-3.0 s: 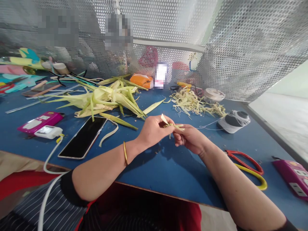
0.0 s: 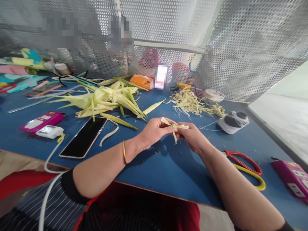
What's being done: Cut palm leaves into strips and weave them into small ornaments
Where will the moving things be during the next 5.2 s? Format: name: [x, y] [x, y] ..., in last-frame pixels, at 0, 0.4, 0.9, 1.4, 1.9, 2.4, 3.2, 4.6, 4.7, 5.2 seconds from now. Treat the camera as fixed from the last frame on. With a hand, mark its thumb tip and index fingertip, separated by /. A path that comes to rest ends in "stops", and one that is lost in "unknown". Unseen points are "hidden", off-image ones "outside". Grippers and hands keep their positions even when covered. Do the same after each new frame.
small woven leaf ornament: [174, 128] [168, 121] [170, 128] [175, 130] [166, 121] [165, 122] [170, 130] [166, 146] stops
short white thread: hidden hidden [176, 125] [177, 122] [177, 120] [178, 117] [172, 127] [171, 135] stops
left hand: [179, 129]/[178, 128] [169, 121]/[169, 119] [174, 130]/[172, 127] [180, 133]/[180, 129] [168, 121]/[169, 120] [170, 123]/[170, 125] [164, 132]/[165, 134] [174, 137]/[169, 139] [173, 139]/[170, 139] [169, 133]/[169, 132]
right hand: [170, 128]/[176, 133] [172, 127]/[172, 133] [179, 120]/[178, 127] [173, 126]/[179, 132] [173, 126]/[172, 132] [172, 127]/[172, 134] [173, 124]/[173, 128] [170, 134]/[172, 137] stops

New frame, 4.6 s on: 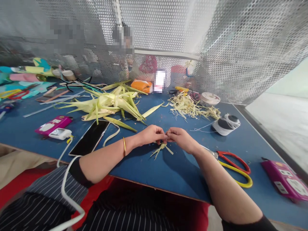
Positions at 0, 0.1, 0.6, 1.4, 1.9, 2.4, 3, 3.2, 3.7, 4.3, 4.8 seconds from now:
small woven leaf ornament: [162, 147] [162, 147] [162, 145] [163, 147] [163, 147] [163, 145] [162, 144] [162, 144] [162, 143] [163, 142] [158, 140]
short white thread: [167, 137] [166, 136] [165, 135] [167, 136] [167, 137] [166, 138] [164, 136] [164, 135] [164, 135] [166, 139] [160, 136]
left hand: [169, 138]/[165, 141] [169, 140]/[166, 141] [165, 135]/[165, 134] [170, 138]/[166, 138] [170, 136]/[166, 136] [168, 137]/[164, 135] [164, 136]/[163, 136] [163, 135]/[162, 138] [163, 133]/[164, 136] [158, 135]/[156, 135] [155, 134]/[154, 135]
right hand: [166, 136]/[168, 139] [166, 136]/[168, 139] [166, 136]/[168, 138] [166, 133]/[168, 135] [167, 138]/[167, 140] [168, 140]/[168, 143] [165, 137]/[164, 136] [166, 137]/[164, 136] [164, 137]/[164, 138] [175, 142]/[172, 145] [165, 137]/[166, 139]

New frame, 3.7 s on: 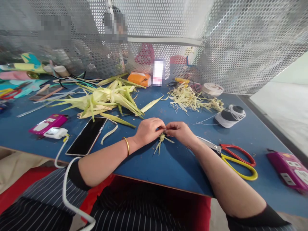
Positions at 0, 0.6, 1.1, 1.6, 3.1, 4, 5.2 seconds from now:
left hand: [163, 128]/[164, 131] [158, 130]/[156, 131] [154, 129]/[153, 130] [162, 125]/[158, 126] [163, 132]/[164, 131] [165, 129]/[161, 128] [163, 128]/[161, 129]
right hand: [164, 132]/[164, 133] [175, 137]/[173, 140] [165, 132]/[166, 134] [162, 130]/[166, 131] [162, 127]/[164, 130] [164, 129]/[164, 133] [167, 129]/[167, 132]

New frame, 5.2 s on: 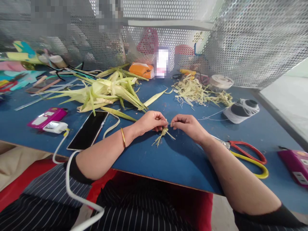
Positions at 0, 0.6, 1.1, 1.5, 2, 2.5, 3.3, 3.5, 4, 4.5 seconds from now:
small woven leaf ornament: [164, 132] [164, 132] [164, 131] [164, 130] [164, 130] [165, 128] [163, 125] [161, 123] [163, 127] [165, 131]
left hand: [168, 123]/[166, 123] [169, 122]/[165, 122] [168, 125]/[165, 123] [166, 125]/[164, 123] [162, 122]/[164, 124] [165, 120]/[167, 123] [164, 118]/[163, 119] [160, 116]/[158, 118] [167, 117]/[162, 117] [170, 123]/[165, 122]
right hand: [172, 124]/[171, 127] [172, 125]/[172, 129] [172, 122]/[172, 126] [169, 125]/[165, 119] [170, 125]/[166, 120] [169, 122]/[167, 122] [174, 125]/[173, 127] [175, 127]/[174, 130] [167, 123]/[169, 126] [166, 125]/[170, 126]

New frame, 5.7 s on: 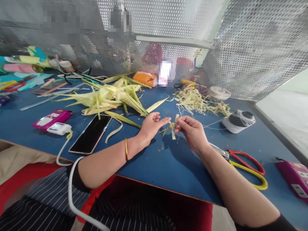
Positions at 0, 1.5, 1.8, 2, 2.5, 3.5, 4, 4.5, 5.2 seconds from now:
small woven leaf ornament: [172, 126] [164, 121] [165, 121] [165, 121] [164, 118] [165, 121] [166, 122] [165, 118] [158, 104]
red and yellow scissors: [236, 161] [228, 156] [228, 156] [227, 163] [199, 155] [187, 148] [186, 149] [200, 140] [196, 126]
short white thread: [180, 113] [169, 126] [171, 126] [172, 126] hidden hidden hidden [170, 130] [170, 130]
left hand: [170, 118]/[164, 115] [170, 122]/[166, 125] [170, 122]/[166, 125] [170, 122]/[166, 125] [169, 115]/[169, 119] [169, 120]/[168, 123] [169, 121]/[168, 124] [170, 116]/[170, 119] [159, 104]/[159, 105]
right hand: [177, 120]/[177, 123] [247, 168]/[237, 160] [242, 165]/[228, 150] [219, 166]/[217, 146] [195, 157]/[184, 152] [175, 147]/[177, 146] [175, 150]/[175, 148] [190, 139]/[190, 136] [189, 129]/[188, 124]

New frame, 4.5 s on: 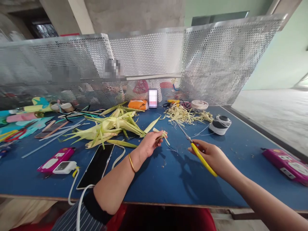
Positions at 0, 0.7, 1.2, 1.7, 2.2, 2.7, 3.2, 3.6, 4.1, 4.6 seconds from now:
small woven leaf ornament: [163, 135] [154, 124] [152, 124] [158, 128] [170, 136] [171, 137] [174, 136] [172, 142] [162, 131] [157, 129]
red and yellow scissors: [194, 147] [190, 136] [183, 137] [190, 124] [181, 128] [179, 135] [181, 134] [176, 137] [185, 134] [180, 137]
left hand: [166, 132]/[167, 134] [155, 124]/[155, 125] [151, 124]/[152, 125] [158, 125]/[160, 128] [170, 135]/[171, 137] [170, 138]/[171, 137] [173, 136]/[173, 135] [176, 137]/[175, 137] [165, 128]/[167, 129] [161, 127]/[162, 131]
right hand: [187, 148]/[187, 146] [185, 140]/[183, 136] [180, 141]/[177, 137] [182, 129]/[185, 123] [174, 134]/[175, 127] [171, 140]/[173, 130] [176, 138]/[175, 126] [177, 141]/[172, 128] [179, 139]/[178, 127] [180, 141]/[177, 129]

